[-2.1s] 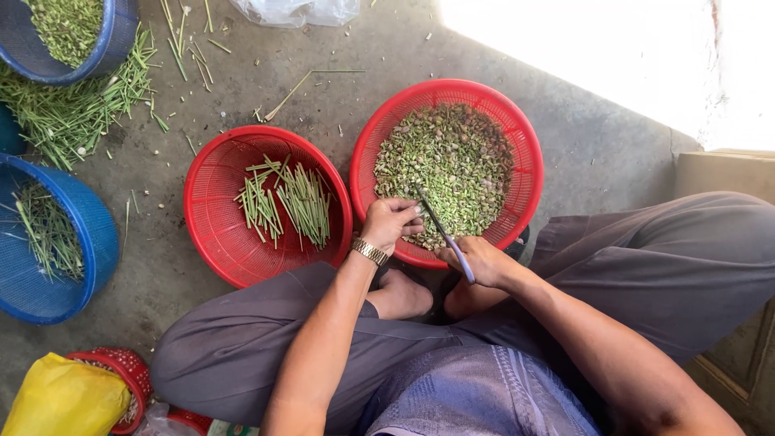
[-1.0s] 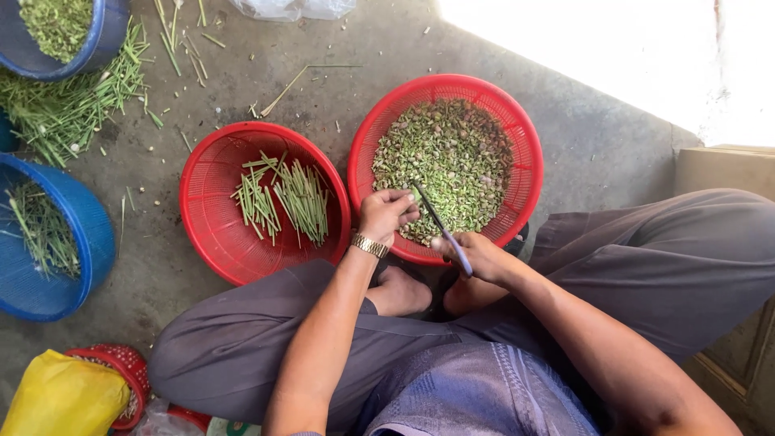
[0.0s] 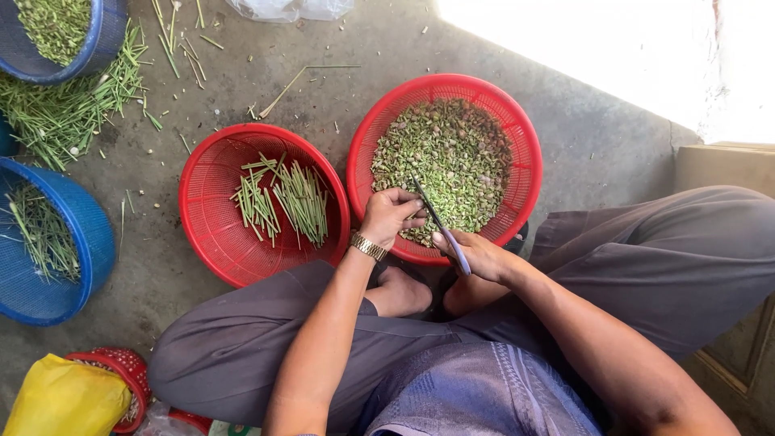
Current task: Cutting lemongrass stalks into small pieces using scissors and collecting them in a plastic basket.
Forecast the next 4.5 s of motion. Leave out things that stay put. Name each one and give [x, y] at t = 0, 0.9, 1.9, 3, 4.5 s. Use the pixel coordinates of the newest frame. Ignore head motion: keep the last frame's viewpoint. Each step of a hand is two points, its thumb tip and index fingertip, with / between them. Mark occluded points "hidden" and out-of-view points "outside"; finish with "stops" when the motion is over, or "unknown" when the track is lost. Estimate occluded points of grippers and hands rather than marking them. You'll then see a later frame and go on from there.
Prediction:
purple-handled scissors: [443, 229] [447, 224] [442, 222] [462, 221] [455, 214]
left hand: [419, 204]/[418, 199] [417, 201]/[418, 195] [416, 194]/[414, 191] [396, 174]/[395, 181] [285, 251]/[280, 242]
right hand: [435, 239]/[446, 260] [439, 241]/[453, 261] [440, 232]/[446, 253] [452, 234]/[460, 252] [440, 241]/[468, 254]

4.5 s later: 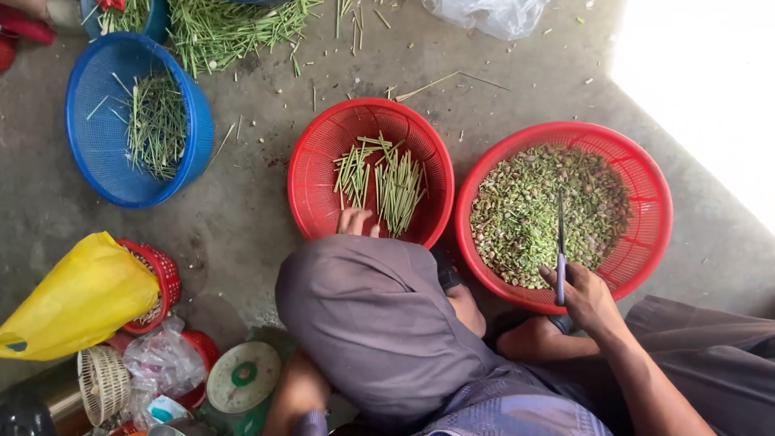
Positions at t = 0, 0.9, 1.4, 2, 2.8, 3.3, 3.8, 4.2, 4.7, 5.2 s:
purple-handled scissors: [561, 251] [574, 253] [578, 254] [580, 254] [643, 233] [628, 231] [567, 263] [558, 261] [559, 269] [549, 266]
bunch of lemongrass stalks: [352, 177] [365, 189] [361, 201] [355, 197] [542, 274] [557, 268] [527, 228] [510, 226] [513, 240] [514, 232]
left hand: [378, 225]/[376, 214] [360, 197]/[358, 195] [369, 200]/[368, 203] [355, 206]/[355, 211] [537, 289]/[533, 279] [568, 273]/[553, 277] [530, 227]/[529, 238] [506, 229]/[499, 241] [516, 238]/[508, 250] [521, 228]/[516, 240]
right hand: [538, 271]/[557, 295] [556, 278]/[574, 291] [560, 278]/[579, 294] [563, 277]/[579, 289] [588, 259]/[596, 260] [584, 254]/[593, 252] [563, 268]/[562, 288] [549, 276]/[556, 300] [545, 276]/[564, 304] [546, 273]/[542, 295]

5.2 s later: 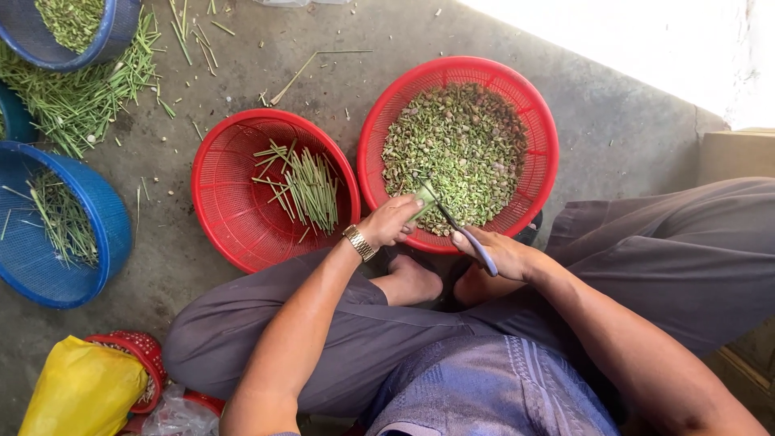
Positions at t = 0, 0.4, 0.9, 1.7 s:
right hand: [453, 237]/[465, 256] [446, 246]/[476, 267] [447, 238]/[461, 253] [449, 244]/[457, 258]

